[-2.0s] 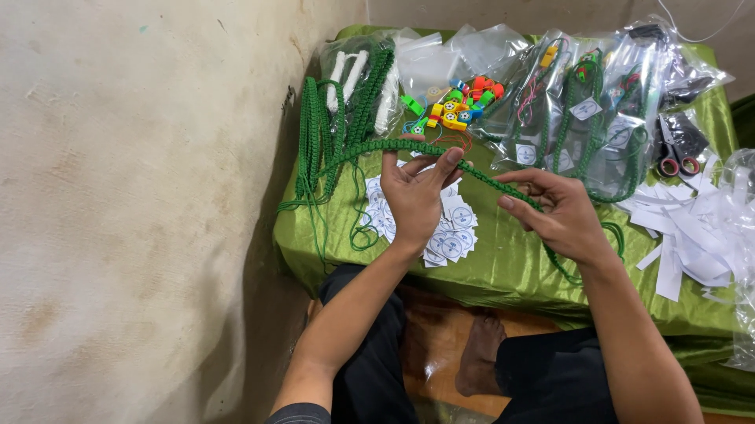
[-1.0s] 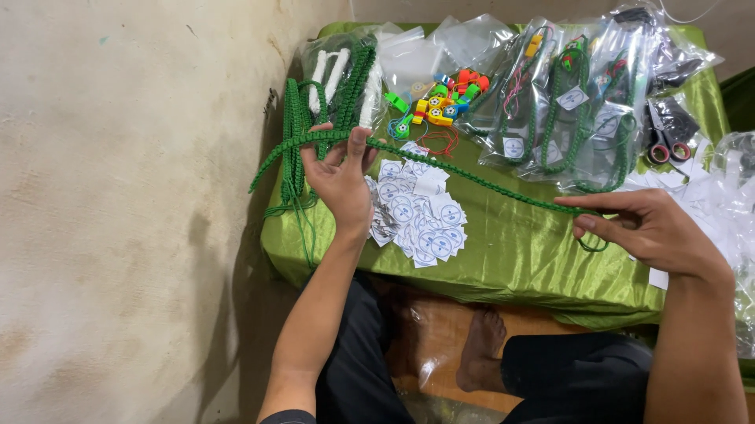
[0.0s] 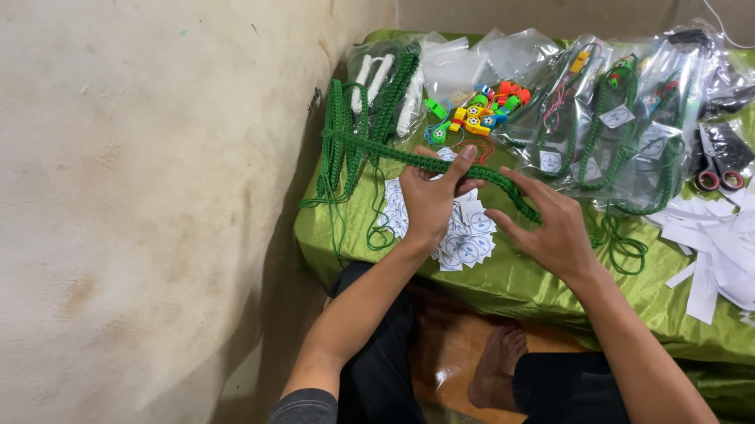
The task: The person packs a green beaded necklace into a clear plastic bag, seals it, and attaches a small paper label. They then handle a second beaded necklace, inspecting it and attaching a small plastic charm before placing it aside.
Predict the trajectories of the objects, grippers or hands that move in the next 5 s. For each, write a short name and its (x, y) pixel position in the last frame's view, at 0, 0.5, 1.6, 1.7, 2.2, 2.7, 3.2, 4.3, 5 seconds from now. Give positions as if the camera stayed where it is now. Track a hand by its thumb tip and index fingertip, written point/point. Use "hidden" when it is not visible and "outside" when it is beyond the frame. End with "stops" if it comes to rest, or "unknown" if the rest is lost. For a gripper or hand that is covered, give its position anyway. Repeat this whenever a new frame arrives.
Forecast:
green braided lanyard: (478, 172) (553, 165) (549, 171) (550, 171) (526, 172) (506, 184) (512, 196) (517, 200) (521, 204)
left hand: (469, 147)/(448, 163) (452, 162)/(458, 158) (463, 180)/(449, 175) (464, 181)/(449, 173) (481, 176)/(469, 154) (477, 176)/(472, 167) (484, 183)/(480, 177) (511, 206)/(501, 194) (498, 212)/(501, 194)
right hand: (495, 211)/(506, 167) (611, 174)/(604, 156) (619, 178)/(622, 163) (619, 181)/(619, 166) (586, 199)/(587, 178) (549, 218)/(542, 183) (535, 218)/(520, 193) (545, 223)/(529, 201) (552, 224)/(544, 199)

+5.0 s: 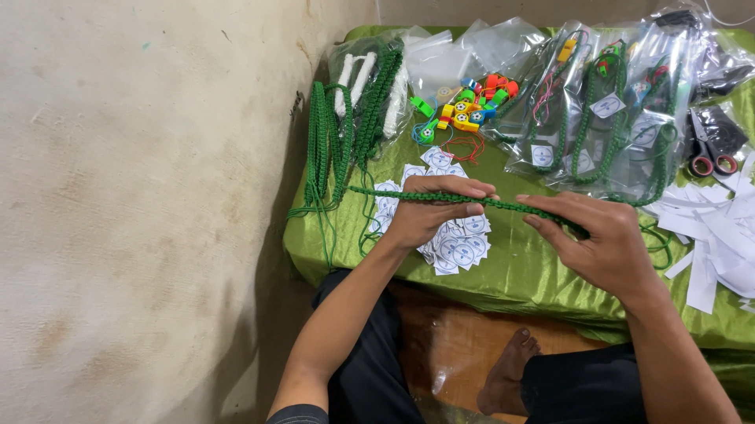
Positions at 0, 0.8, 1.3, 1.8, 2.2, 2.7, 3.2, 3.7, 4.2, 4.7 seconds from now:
green braided lanyard: (500, 205) (489, 197) (492, 198) (502, 212) (504, 204) (498, 192) (484, 185) (451, 164) (438, 158) (429, 153)
left hand: (478, 214)/(479, 196) (479, 207)/(482, 188) (482, 207)/(481, 190) (494, 221)/(493, 212) (487, 215)/(485, 198) (455, 194)/(459, 175) (434, 174)/(435, 157) (397, 150)/(406, 143) (372, 142)/(390, 133) (370, 148)/(378, 125)
right hand: (533, 222)/(523, 198) (533, 225)/(525, 197) (530, 227)/(518, 208) (516, 219)/(518, 212) (517, 221)/(511, 202) (544, 220)/(536, 195) (542, 226)/(533, 200) (580, 226)/(575, 200) (600, 210)/(597, 189) (595, 204)/(590, 193)

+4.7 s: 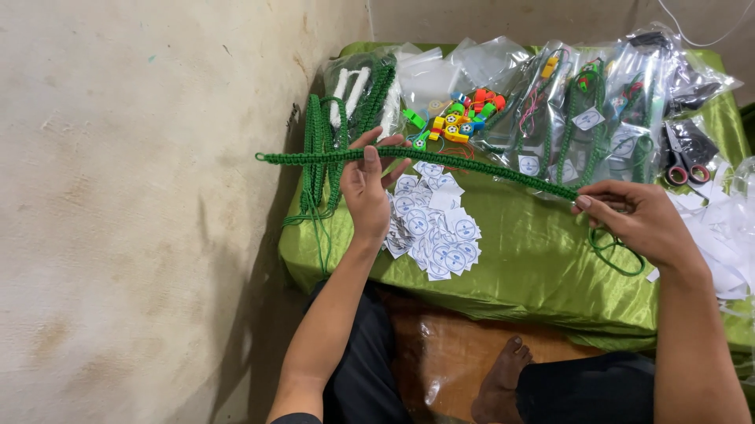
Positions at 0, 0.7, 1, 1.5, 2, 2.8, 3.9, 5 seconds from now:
green braided lanyard: (427, 157) (508, 193) (520, 200) (494, 205) (478, 211) (520, 212) (486, 198) (479, 204)
green whistle with blue cord: (420, 143) (420, 143) (420, 143) (420, 143) (420, 143) (413, 127) hidden (450, 164)
left hand: (371, 150)/(379, 129) (481, 178)/(495, 166) (505, 201)/(514, 184) (476, 197)/(494, 205) (484, 202)/(501, 210) (491, 210)/(498, 215) (449, 158)/(429, 170) (447, 173)/(420, 194)
right hand: (584, 207)/(580, 197) (536, 164)/(535, 150) (501, 152)/(496, 139) (446, 122)/(435, 115) (439, 125)/(438, 123) (483, 2)/(479, 0) unknown

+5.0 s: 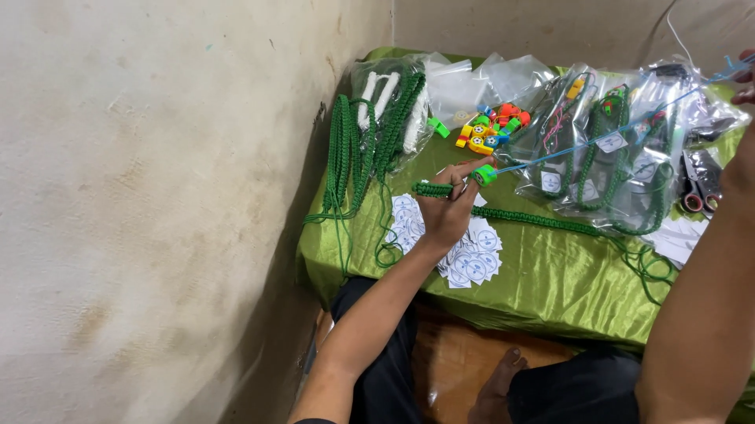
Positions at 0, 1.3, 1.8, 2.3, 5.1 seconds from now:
green braided lanyard: (513, 217) (525, 215) (514, 214) (520, 214) (529, 219)
green whistle with blue cord: (484, 175) (522, 168) (524, 171) (520, 175) (539, 182)
left hand: (482, 184)/(454, 203) (506, 182)/(479, 202) (503, 183)/(471, 195) (495, 189)/(468, 209) (508, 184)/(470, 204)
right hand: outside/(740, 61) (538, 173)/(532, 159) (538, 174)/(531, 169) (575, 176)/(568, 173) unknown

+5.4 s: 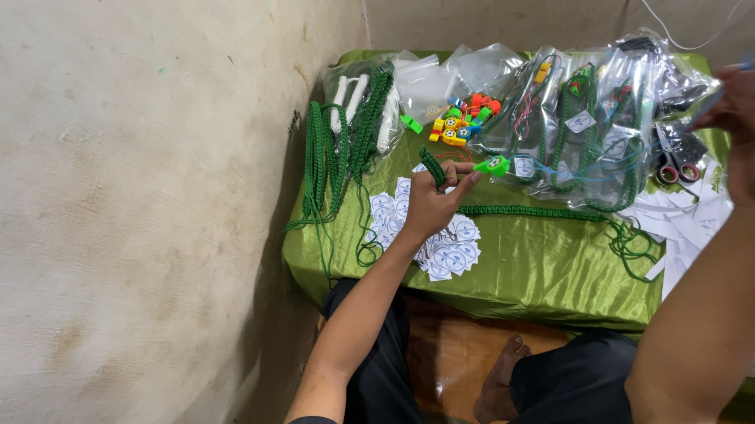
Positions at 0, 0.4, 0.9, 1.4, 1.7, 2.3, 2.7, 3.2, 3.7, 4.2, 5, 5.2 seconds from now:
green braided lanyard: (501, 210) (494, 209) (485, 211) (467, 207) (464, 209) (466, 211) (482, 214) (485, 217) (483, 215) (481, 217) (476, 212) (476, 211)
green whistle with blue cord: (495, 166) (472, 156) (468, 112) (411, 127) (416, 132) stops
yellow whistle with red cord: (453, 138) (453, 138) (453, 138) (453, 138) (453, 138) (450, 136) (467, 151) (468, 159) (470, 156) (588, 119) (640, 169) (609, 236)
left hand: (476, 177)/(443, 196) (462, 164)/(434, 192) (441, 161)/(420, 194) (415, 153)/(424, 192) (411, 151)/(420, 191) (407, 154)/(414, 191) (464, 178)/(432, 182) (477, 170)/(441, 189) (479, 169)/(439, 187) (473, 173)/(439, 185) (454, 165)/(421, 183) (456, 164)/(423, 182)
right hand: (696, 83)/(706, 66) (491, 155)/(490, 145) (477, 121)/(484, 104) (426, 123)/(413, 113) (454, 136)/(453, 126) (468, 143)/(470, 135) (499, 149)/(491, 132) (502, 167)/(500, 150) (495, 168)/(501, 156) (618, 112)/(624, 101) (668, 160)/(666, 155) (638, 229)/(628, 225)

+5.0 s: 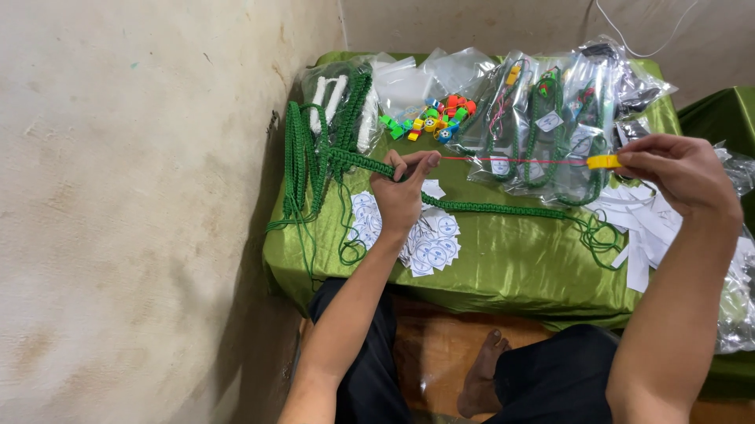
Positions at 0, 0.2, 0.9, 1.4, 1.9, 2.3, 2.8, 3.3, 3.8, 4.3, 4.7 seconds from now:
green braided lanyard: (454, 206) (454, 205) (460, 206) (465, 208) (467, 207) (471, 208) (483, 206) (481, 207) (482, 208) (474, 204) (473, 202)
yellow whistle with red cord: (603, 161) (577, 225) (567, 230) (558, 234) (554, 233) (552, 233) (547, 234) (543, 234) (537, 235) stops
left hand: (432, 161)/(401, 179) (434, 160)/(403, 178) (472, 186)/(432, 200) (464, 180)/(425, 195) (464, 182)/(432, 195) (468, 180)/(436, 195) (472, 193)/(456, 203) (466, 192)/(452, 203) (471, 206)/(450, 211) stops
right hand: (627, 156)/(625, 151) (602, 220)/(593, 217) (475, 206)/(468, 171) (506, 185)/(505, 173) (470, 190)/(473, 169) (490, 182)/(490, 169) (499, 179)/(510, 163) (504, 190)/(516, 172) (496, 199)/(500, 173) (503, 210)/(501, 191) (509, 213)/(515, 195)

